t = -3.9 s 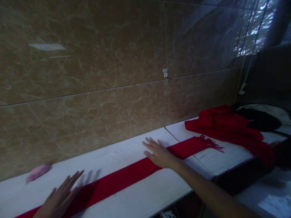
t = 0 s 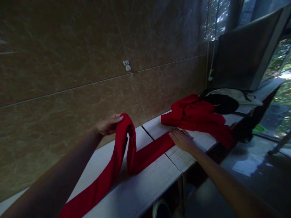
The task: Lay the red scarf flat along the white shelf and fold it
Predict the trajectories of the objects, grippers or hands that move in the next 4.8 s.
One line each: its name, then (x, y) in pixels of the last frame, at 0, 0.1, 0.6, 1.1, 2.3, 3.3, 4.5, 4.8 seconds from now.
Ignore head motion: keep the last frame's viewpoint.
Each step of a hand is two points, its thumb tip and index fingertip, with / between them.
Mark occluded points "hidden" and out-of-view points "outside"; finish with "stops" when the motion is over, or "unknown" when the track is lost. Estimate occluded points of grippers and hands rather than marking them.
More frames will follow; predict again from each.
red fringed scarf: (122, 138) (127, 138) (145, 139) (152, 147) (154, 147) (134, 164) (132, 158) (134, 164)
left hand: (127, 118)/(126, 122) (130, 117)/(129, 121) (153, 112)/(151, 117) (167, 127)/(166, 130) (171, 129)/(169, 133) (139, 153)/(139, 154) (137, 149)/(136, 157) (140, 156)/(140, 163)
right hand: (171, 134)/(168, 133) (170, 134)/(168, 133) (171, 134)/(168, 133) (179, 133)/(172, 127) (176, 136)/(169, 126) (175, 138)/(169, 130) stops

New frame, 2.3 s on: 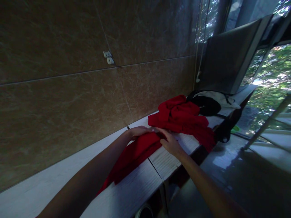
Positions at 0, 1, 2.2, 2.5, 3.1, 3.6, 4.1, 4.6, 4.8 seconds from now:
red fringed scarf: (135, 152) (113, 172) (112, 165) (114, 171) (112, 172) (99, 182) (89, 192) (93, 190) (93, 190)
left hand: (155, 132)/(154, 135) (116, 161)/(119, 160) (115, 157)/(115, 165) (118, 165)/(118, 172) (97, 182)/(100, 186) unknown
right hand: (160, 139)/(155, 128) (160, 141)/(154, 132) (161, 142)/(153, 132) (160, 141)/(153, 132) (161, 143)/(153, 133) (161, 143)/(153, 134) (162, 142)/(153, 134) (160, 145)/(149, 132) (161, 145)/(150, 132)

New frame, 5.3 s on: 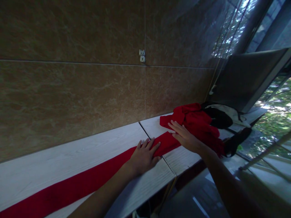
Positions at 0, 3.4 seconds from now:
left hand: (161, 157)/(160, 143) outside/(51, 188)
right hand: (171, 135)/(164, 125) (147, 143)/(145, 140)

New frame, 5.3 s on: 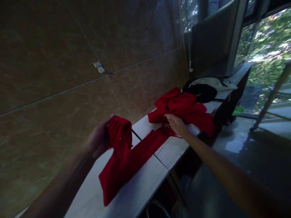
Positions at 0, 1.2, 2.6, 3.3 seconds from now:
red fringed scarf: (127, 160) (143, 153) outside (86, 190)
left hand: (122, 115)/(125, 121) (106, 181)/(106, 179) outside outside
right hand: (167, 116)/(162, 116) (160, 129)/(156, 126) outside (60, 180)/(77, 173)

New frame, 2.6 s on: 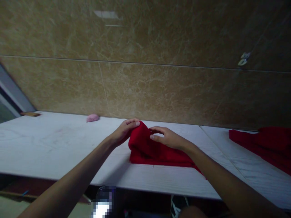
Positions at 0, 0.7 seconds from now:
red fringed scarf: (152, 148) (184, 144)
left hand: (142, 124)/(140, 128) (144, 159)/(140, 151)
right hand: (149, 138)/(146, 134) (197, 128)/(194, 131)

